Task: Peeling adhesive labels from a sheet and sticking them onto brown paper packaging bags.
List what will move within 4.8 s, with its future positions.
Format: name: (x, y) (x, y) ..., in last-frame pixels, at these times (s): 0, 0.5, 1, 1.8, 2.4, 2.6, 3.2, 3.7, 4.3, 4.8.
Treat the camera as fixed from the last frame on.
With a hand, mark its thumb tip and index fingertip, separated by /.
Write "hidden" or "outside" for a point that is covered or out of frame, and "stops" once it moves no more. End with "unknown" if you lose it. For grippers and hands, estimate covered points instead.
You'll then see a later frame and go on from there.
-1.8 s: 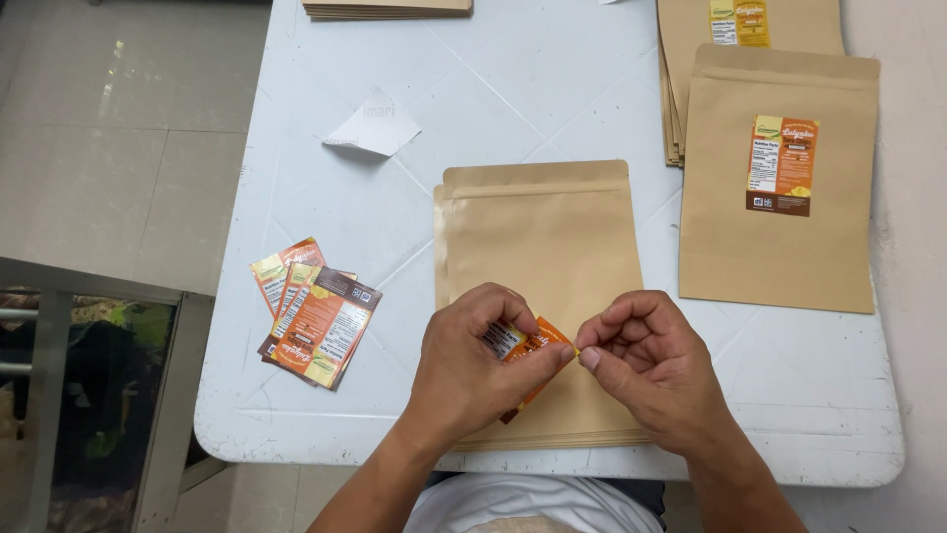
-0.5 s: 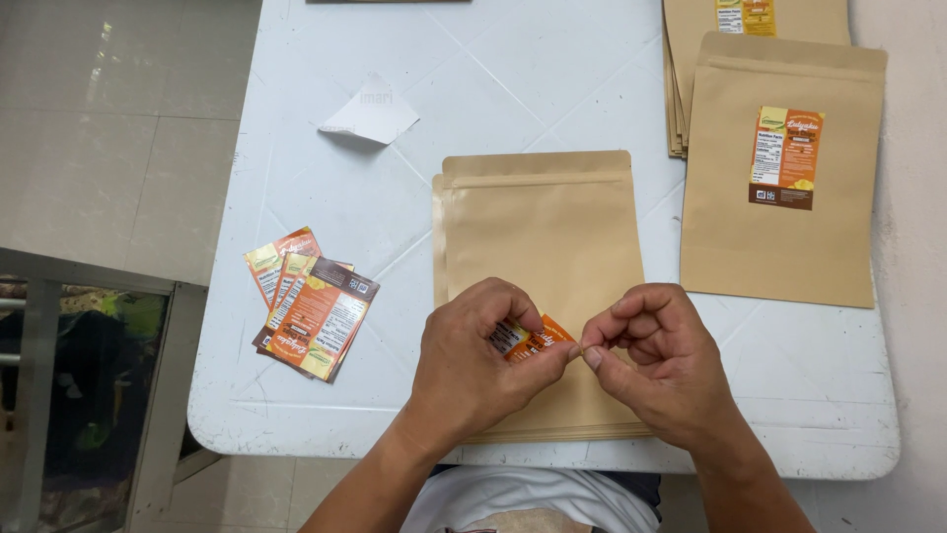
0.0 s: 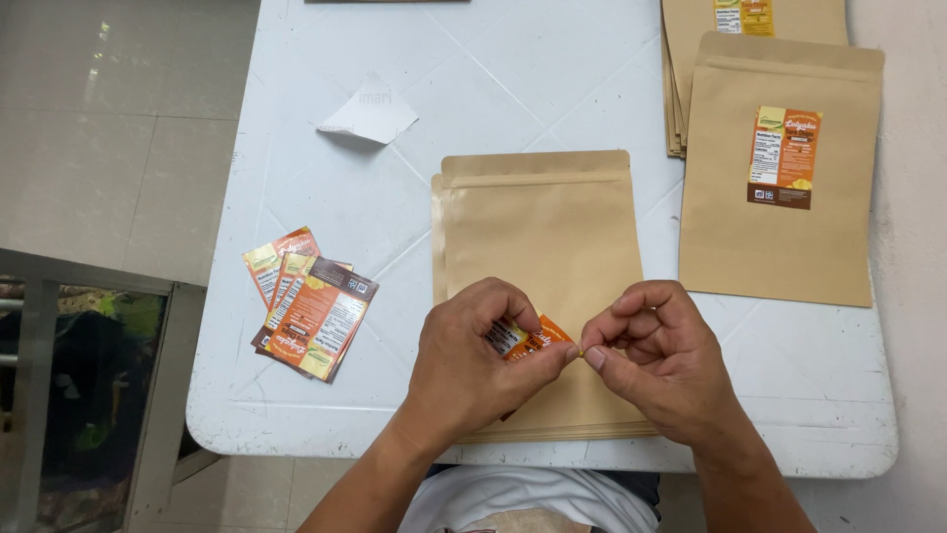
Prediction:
orange product label: (527, 345) (528, 342) (533, 339) (562, 341) (554, 354) (556, 359) (539, 351) (535, 334) stops
left hand: (572, 346)/(526, 339) (569, 342)/(526, 334) (573, 336)/(528, 331) (574, 336)/(558, 313) (555, 374)/(561, 324) (553, 400)/(563, 317) (539, 355)/(530, 329) (555, 336)/(487, 320) (574, 317)/(535, 324) (573, 324)/(536, 330)
right hand: (593, 355)/(620, 319) (589, 356)/(617, 323) (589, 350)/(614, 327) (606, 339)/(645, 313) (567, 396)/(586, 320) (565, 393)/(586, 312) (569, 382)/(589, 324) (579, 325)/(593, 293) (593, 333)/(598, 302) (592, 334)/(608, 302)

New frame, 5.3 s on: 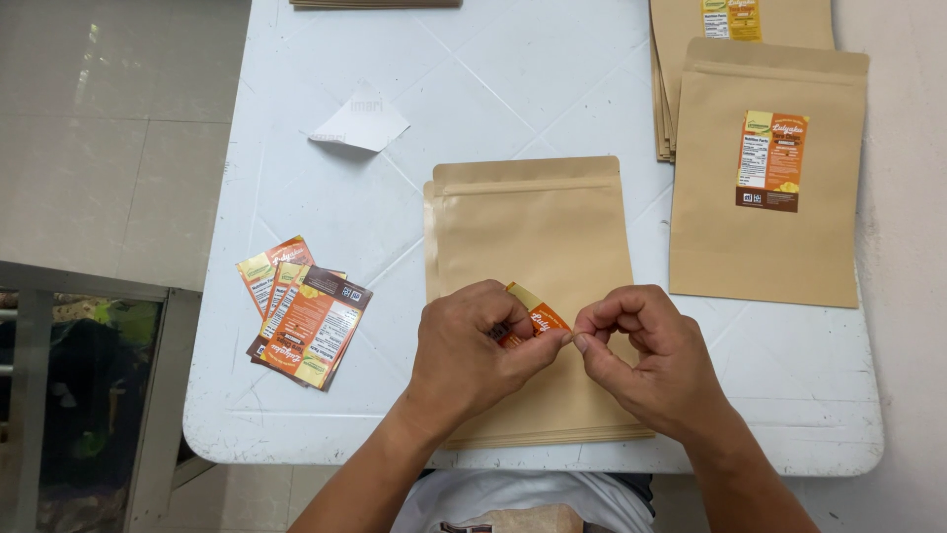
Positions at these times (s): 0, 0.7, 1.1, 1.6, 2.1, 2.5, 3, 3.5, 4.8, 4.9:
orange product label: (528, 321) (531, 321) (534, 321) (544, 290) (544, 295) (540, 292) (556, 291) (578, 325) (532, 268) (532, 268)
left hand: (559, 333)/(526, 342) (559, 330)/(526, 341) (568, 331)/(518, 343) (573, 343)/(575, 333) (570, 339)/(571, 339) (565, 336)/(562, 343) (569, 344)/(562, 346) (572, 351)/(570, 362) (520, 279)/(499, 211) (522, 281)/(500, 232)
right hand: (584, 343)/(597, 317) (581, 340)/(595, 316) (584, 344)/(614, 319) (602, 327)/(644, 304) (593, 338)/(635, 320) (587, 338)/(613, 321) (590, 349)/(634, 324) (600, 343)/(641, 319) (553, 288)/(569, 288) (554, 288)/(571, 288)

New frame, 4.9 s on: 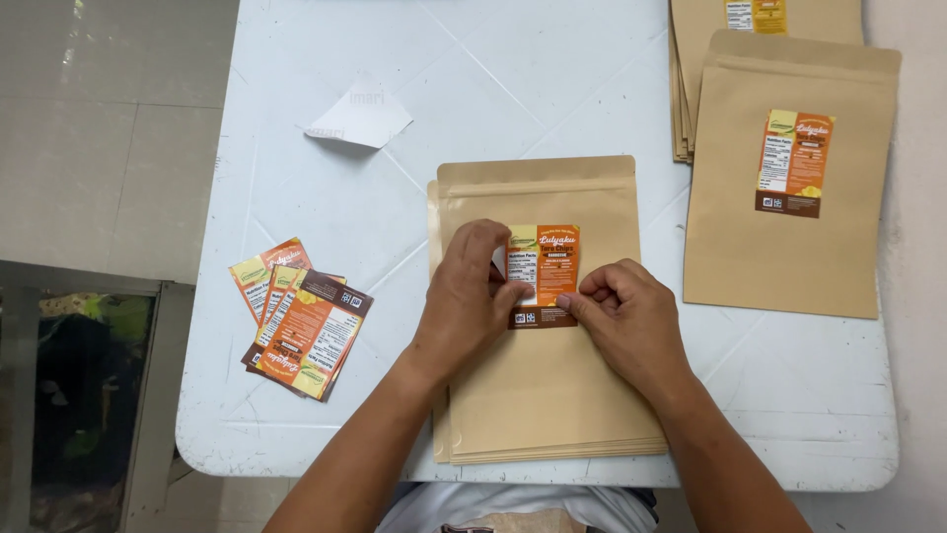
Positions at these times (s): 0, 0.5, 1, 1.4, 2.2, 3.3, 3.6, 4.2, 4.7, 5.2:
white label backing paper: hidden hidden hidden hidden (511, 266) (492, 472) (479, 464) (371, 355) (384, 352) (338, 106)
left hand: (531, 289)/(509, 237) (541, 300)/(523, 270) (543, 302)/(527, 274) (548, 312)/(531, 280) (551, 320)/(533, 287) (441, 434)/(463, 417) (425, 419)/(442, 403) (320, 351)/(317, 335) (326, 347)/(320, 332) (300, 160)/(294, 150)
right hand: (565, 296)/(582, 296) (572, 292)/(588, 298) (574, 293)/(590, 299) (577, 301)/(594, 307) (571, 292)/(595, 288) (537, 301)/(558, 247) (519, 352)/(528, 272) (508, 469)/(515, 384) (500, 451)/(510, 382) (550, 426)/(556, 382)

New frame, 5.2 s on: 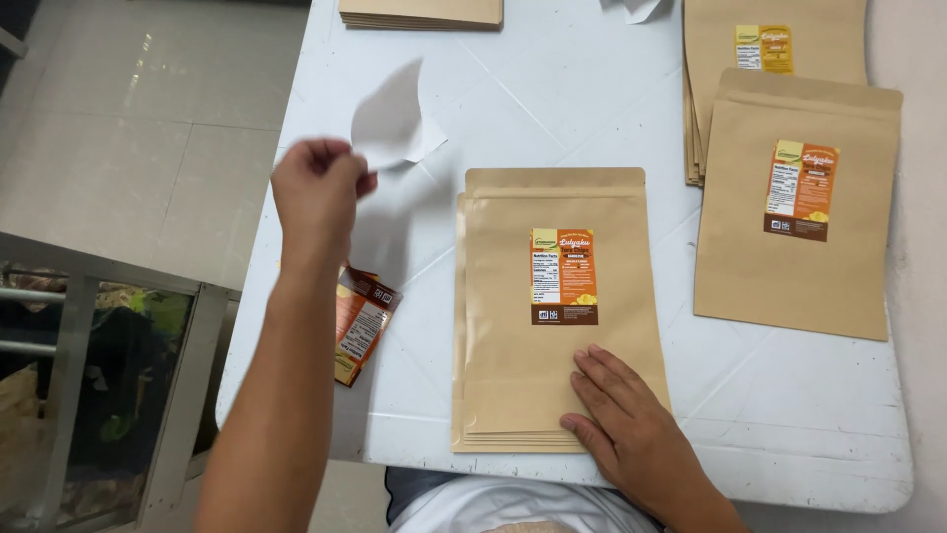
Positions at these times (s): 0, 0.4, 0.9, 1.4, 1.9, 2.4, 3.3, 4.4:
orange product label: (564, 277) (564, 277) (564, 277) (612, 261) (799, 190) stops
brown paper bag: (561, 296) (561, 296) (570, 294) (612, 282) (801, 206) stops
white label backing paper: (388, 118) (408, 124) stops
orange product label: (320, 289) (320, 289) (320, 289) (320, 289) (320, 289) (320, 289) (336, 316) (529, 351)
orange product label: (357, 323) (357, 323) (357, 323) (357, 323) (357, 323) (340, 314) (353, 287) (324, 314)
left hand: (353, 163)/(348, 154) (416, 203)/(400, 186) (492, 323)/(467, 276) (487, 319)/(482, 278) (317, 299)/(299, 277) (357, 336)/(312, 280) (312, 306)/(330, 292) (570, 341)/(532, 350)
right hand: (564, 419)/(571, 377) (607, 382)/(630, 343) (624, 363)/(655, 320) (715, 336)/(737, 310) (836, 273)/(850, 251) (730, 303)/(762, 277) (592, 347)/(596, 317) (587, 361)/(590, 337)

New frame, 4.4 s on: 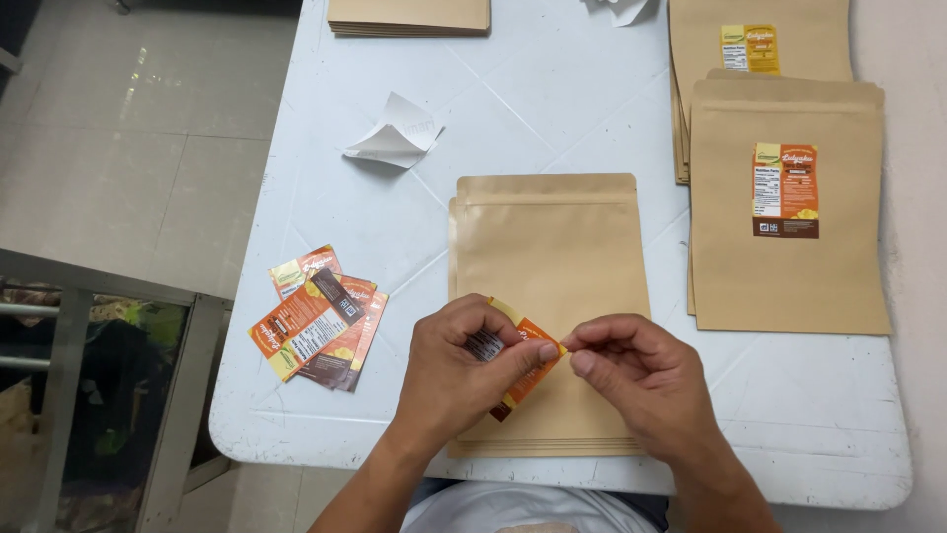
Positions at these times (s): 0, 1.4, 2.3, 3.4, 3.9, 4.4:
orange product label: (515, 355) (525, 340) (529, 338) (562, 301) (554, 303) (575, 324)
left hand: (555, 344)/(517, 354) (560, 348)/(521, 353) (568, 342)/(529, 350) (566, 352)/(568, 352) (573, 352)/(574, 357) (564, 356)/(560, 366)
right hand: (575, 364)/(578, 340) (580, 359)/(583, 352) (582, 357)/(601, 340) (588, 355)/(585, 365) (593, 357)/(593, 368) (603, 349)/(631, 341)

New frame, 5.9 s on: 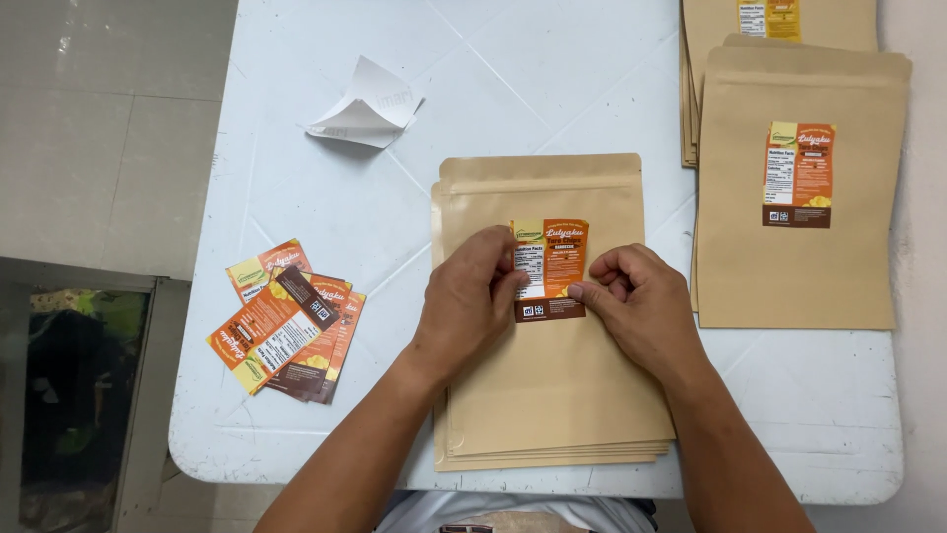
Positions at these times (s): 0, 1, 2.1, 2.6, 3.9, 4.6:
white label backing paper: hidden hidden hidden hidden (407, 411) (425, 420)
left hand: (522, 274)/(513, 246) (536, 305)/(533, 274) (498, 292)/(498, 238) (518, 275)/(510, 205) (392, 414)/(356, 341) (412, 416)/(390, 355)
right hand: (574, 285)/(593, 275) (577, 294)/(596, 275) (581, 217)/(598, 232) (572, 235)/(565, 231) (533, 287)/(539, 247) (480, 314)/(489, 243)

